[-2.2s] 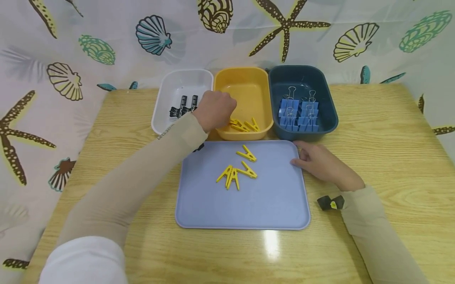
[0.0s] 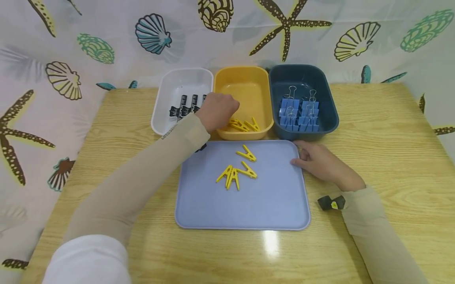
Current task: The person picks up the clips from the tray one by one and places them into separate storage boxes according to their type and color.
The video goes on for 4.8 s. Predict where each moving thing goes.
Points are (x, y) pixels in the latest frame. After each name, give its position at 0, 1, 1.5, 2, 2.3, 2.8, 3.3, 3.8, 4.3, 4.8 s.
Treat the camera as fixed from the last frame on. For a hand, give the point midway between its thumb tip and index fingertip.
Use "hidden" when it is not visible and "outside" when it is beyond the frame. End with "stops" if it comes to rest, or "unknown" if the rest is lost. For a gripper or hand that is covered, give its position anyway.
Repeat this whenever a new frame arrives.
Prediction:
left hand: (230, 113) (230, 117) (229, 119) (227, 122) (227, 123) (230, 125) (233, 129) (236, 134) (239, 140) (240, 147)

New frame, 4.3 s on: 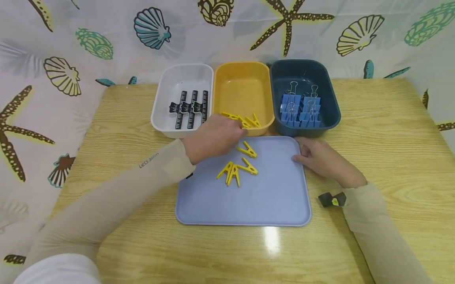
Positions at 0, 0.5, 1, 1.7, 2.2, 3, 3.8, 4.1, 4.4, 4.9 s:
yellow clothespin: (249, 151) (249, 151) (249, 151) (249, 152) (246, 153) (246, 153) (247, 150) (247, 146) (248, 143) (248, 138)
left hand: (239, 137) (240, 143) (243, 145) (242, 149) (239, 150) (238, 149) (239, 145) (239, 141) (240, 138) (241, 134)

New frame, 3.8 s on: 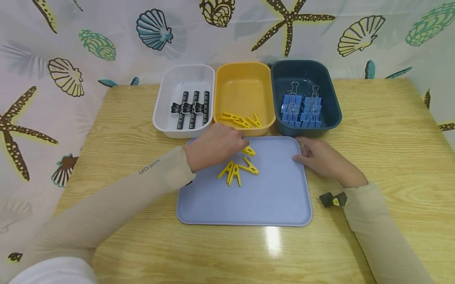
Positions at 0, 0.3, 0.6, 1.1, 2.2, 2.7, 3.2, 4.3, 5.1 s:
yellow clothespin: (248, 150) (248, 146) (249, 143) (249, 138) (251, 127) (251, 124) (250, 121) (250, 116) (250, 116)
left hand: (240, 145) (241, 141) (241, 138) (242, 134) (242, 125) (242, 122) (242, 118) (243, 111) (243, 111)

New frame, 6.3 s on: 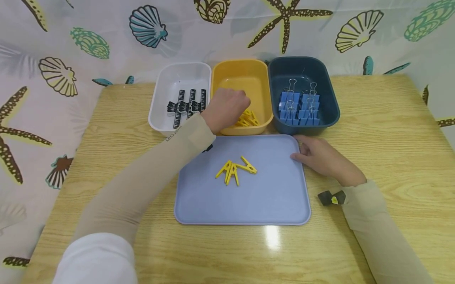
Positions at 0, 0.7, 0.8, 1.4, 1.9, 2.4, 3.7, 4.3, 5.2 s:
left hand: (241, 108) (244, 108) (244, 108) (244, 109) (241, 109) (240, 111) (234, 118) (235, 123) (235, 132)

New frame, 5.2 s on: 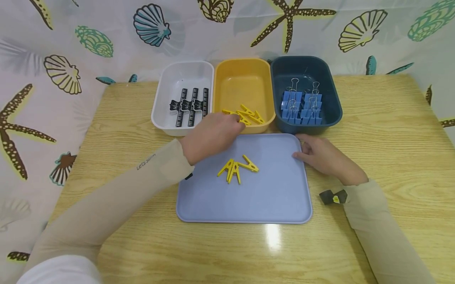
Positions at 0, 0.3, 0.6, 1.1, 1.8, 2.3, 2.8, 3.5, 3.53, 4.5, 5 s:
left hand: (237, 131) (237, 135) (237, 139) (236, 151) (235, 169) (234, 172) (233, 173) (233, 168) stops

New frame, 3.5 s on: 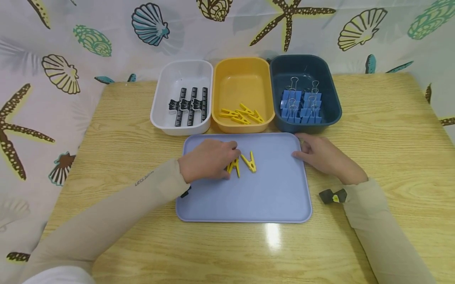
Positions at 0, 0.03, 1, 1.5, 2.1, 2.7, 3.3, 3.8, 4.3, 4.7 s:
yellow clothespin: (235, 166) (235, 166) (237, 164) (236, 163) (235, 161) (236, 160) (235, 155) (237, 149) (238, 144) (239, 139)
left hand: (233, 168) (233, 168) (234, 168) (231, 166) (230, 162) (233, 161) (232, 158) (232, 154) (234, 148) (236, 144)

